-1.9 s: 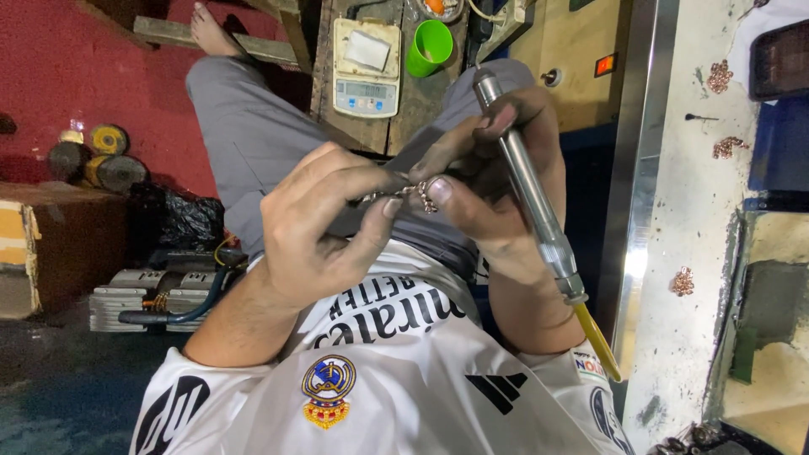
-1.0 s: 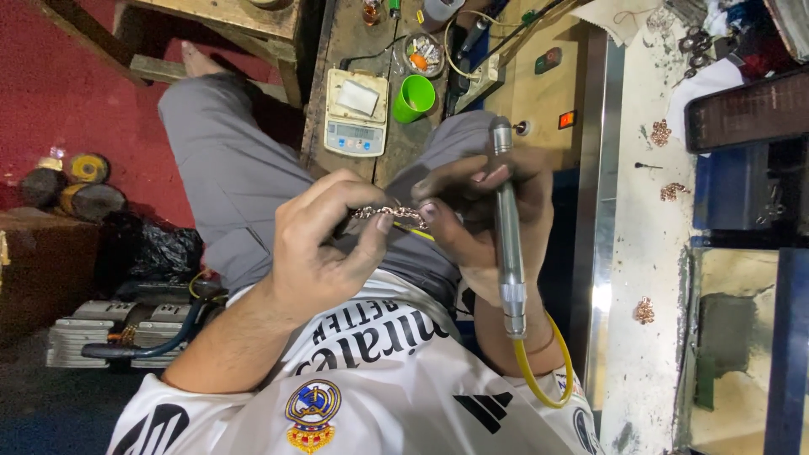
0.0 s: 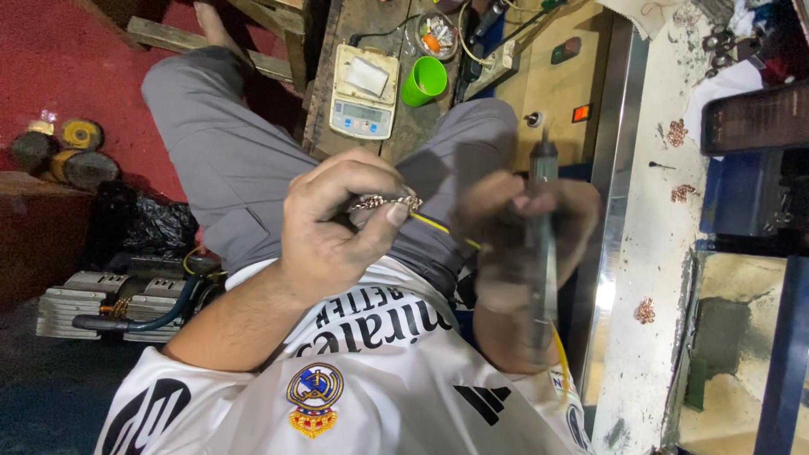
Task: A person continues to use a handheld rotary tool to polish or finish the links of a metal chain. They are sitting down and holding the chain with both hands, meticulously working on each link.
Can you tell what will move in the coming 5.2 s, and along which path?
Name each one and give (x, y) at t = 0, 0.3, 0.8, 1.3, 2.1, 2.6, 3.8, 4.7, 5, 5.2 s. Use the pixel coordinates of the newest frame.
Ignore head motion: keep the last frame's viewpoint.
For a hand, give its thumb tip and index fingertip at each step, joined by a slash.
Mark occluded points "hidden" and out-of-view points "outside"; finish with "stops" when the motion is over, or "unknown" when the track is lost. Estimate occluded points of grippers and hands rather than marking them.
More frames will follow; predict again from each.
small copper-colored chain: (389, 202) (379, 197) (387, 214) (389, 216) (394, 216) stops
metal rotary tool with yellow hose: (542, 240) (558, 252) (633, 300) (599, 278) (600, 270) (608, 276) (597, 272) (600, 276) stops
left hand: (406, 200)/(401, 197) (397, 197)/(391, 194) (399, 214)/(391, 207) (401, 214)/(392, 211) (407, 213)/(395, 211) (408, 214)/(398, 210) (406, 214)/(401, 214) stops
right hand: (500, 261)/(518, 213) (537, 239)/(542, 220) (535, 274)/(474, 232) (485, 242)/(464, 227) (521, 242)/(466, 224) (523, 241)/(467, 225) (500, 243)/(466, 227) (506, 246)/(465, 230) stops

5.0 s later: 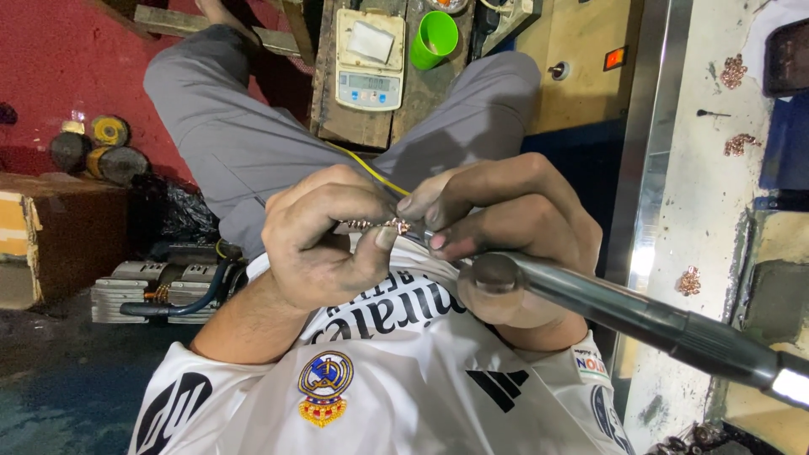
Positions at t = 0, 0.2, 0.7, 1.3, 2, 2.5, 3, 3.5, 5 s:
metal rotary tool with yellow hose: (613, 305) (613, 305) (612, 311) (637, 320) (612, 326) (586, 316) (578, 301) (572, 297) (597, 307)
right hand: (487, 276)/(450, 245) (489, 276)/(451, 242) (465, 285)/(447, 241) (582, 312)/(530, 227) (477, 290)/(447, 246) (452, 280)/(434, 249) (457, 265)/(437, 245) (463, 270)/(442, 248) (483, 269)/(447, 251)

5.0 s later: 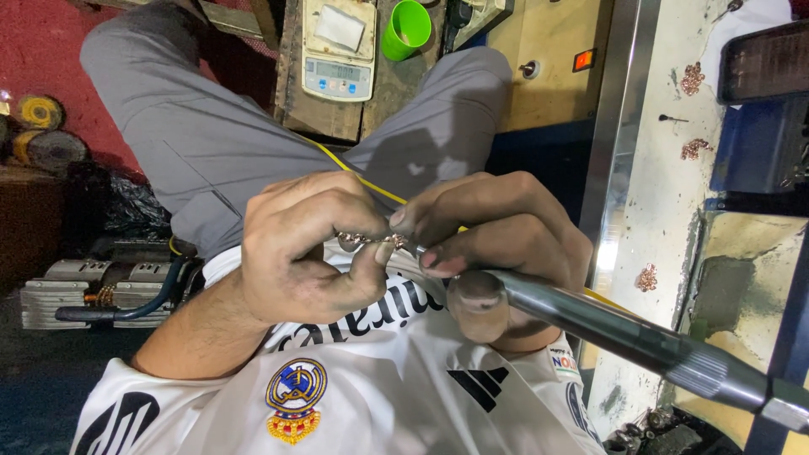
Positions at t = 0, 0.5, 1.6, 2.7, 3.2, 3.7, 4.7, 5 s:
small copper-colored chain: (375, 239) (376, 236) (365, 221) (377, 213) (370, 213) (362, 215) (370, 223) (370, 225)
metal rotary tool with yellow hose: (604, 329) (610, 328) (500, 268) (521, 244) (503, 262) (580, 297) (600, 316) (587, 311)
left hand: (391, 232)/(378, 237) (391, 231)/(379, 235) (381, 219)/(371, 215) (390, 211)/(383, 206) (386, 211)/(377, 204) (379, 212)/(369, 210) (386, 221)/(378, 219) (384, 221)/(377, 220)
right hand: (487, 289)/(441, 263) (499, 290)/(444, 258) (419, 241)/(462, 254) (424, 229)/(500, 207) (414, 245)/(483, 233) (539, 262)/(534, 227) (469, 277)/(437, 241) (454, 275)/(429, 240)

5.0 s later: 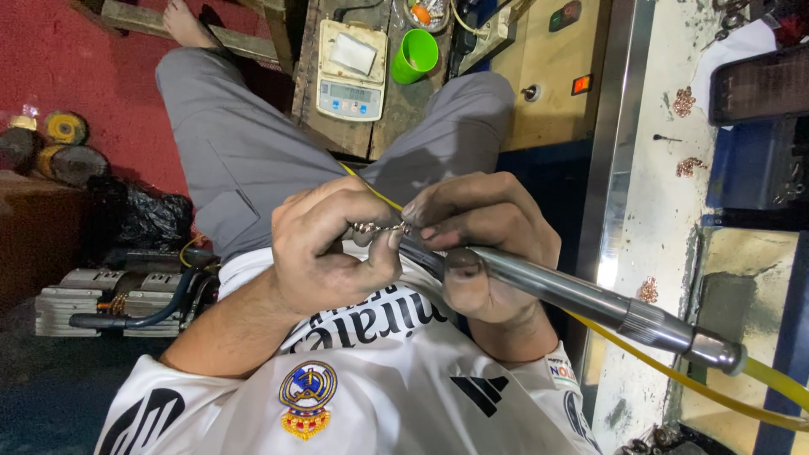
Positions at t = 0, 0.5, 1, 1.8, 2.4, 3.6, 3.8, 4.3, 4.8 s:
metal rotary tool with yellow hose: (579, 297) (582, 297) (578, 296) (565, 290) (562, 290) (573, 269) (564, 277) stops
right hand: (460, 264)/(438, 238) (464, 262)/(443, 241) (472, 256)/(446, 241) (467, 252)/(441, 239) (463, 259)/(435, 242) (498, 255)/(462, 246) (485, 260)/(452, 246) stops

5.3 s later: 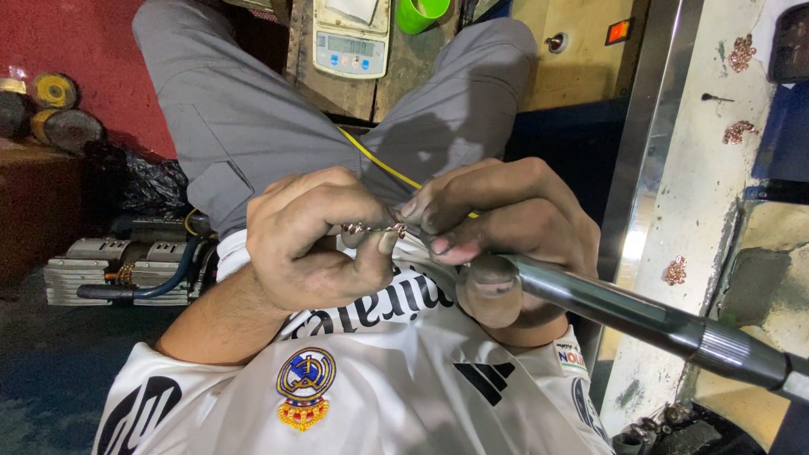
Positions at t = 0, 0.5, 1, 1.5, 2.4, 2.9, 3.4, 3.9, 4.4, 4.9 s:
small copper-colored chain: (377, 229) (378, 231) (376, 230) (378, 227) (378, 221) (376, 217) (376, 207) (407, 209) (408, 199) (411, 216)
metal rotary tool with yellow hose: (609, 306) (612, 306) (611, 305) (648, 309) (670, 330) (664, 323) (500, 276) (515, 273) (533, 261) (573, 272)
left hand: (393, 226)/(385, 222) (393, 226)/(384, 224) (393, 223)/(384, 222) (394, 226)/(388, 223) (397, 224)/(386, 216) (392, 218)/(381, 213) (392, 208)/(384, 204) (415, 211)/(411, 202) (420, 198)/(415, 199) (410, 207)/(412, 207)
right hand: (495, 276)/(452, 248) (496, 271)/(452, 246) (496, 270)/(450, 253) (549, 288)/(475, 250) (508, 282)/(459, 245) (556, 297)/(481, 226) (406, 240)/(451, 263) (427, 218)/(476, 233) (446, 192)/(491, 202) (450, 190)/(510, 189)

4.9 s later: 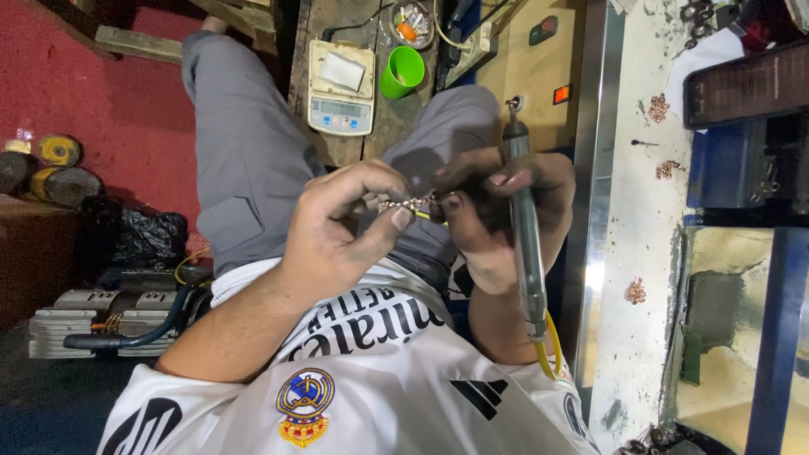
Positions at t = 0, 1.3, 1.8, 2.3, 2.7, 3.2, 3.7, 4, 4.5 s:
small copper-colored chain: (407, 205) (384, 215) (397, 220) (406, 224) stops
metal rotary tool with yellow hose: (526, 230) (519, 272) (561, 267) (582, 272) (574, 260) (570, 257) stops
left hand: (405, 205)/(407, 204) (393, 208)/(391, 209) (397, 215)/(394, 212) (403, 221)/(396, 220) (404, 216)/(399, 217) stops
right hand: (435, 179)/(476, 172) (453, 272)/(480, 261) (510, 253)/(501, 221) (506, 254)/(464, 227) (498, 238)/(461, 219) (494, 236)/(460, 219) stops

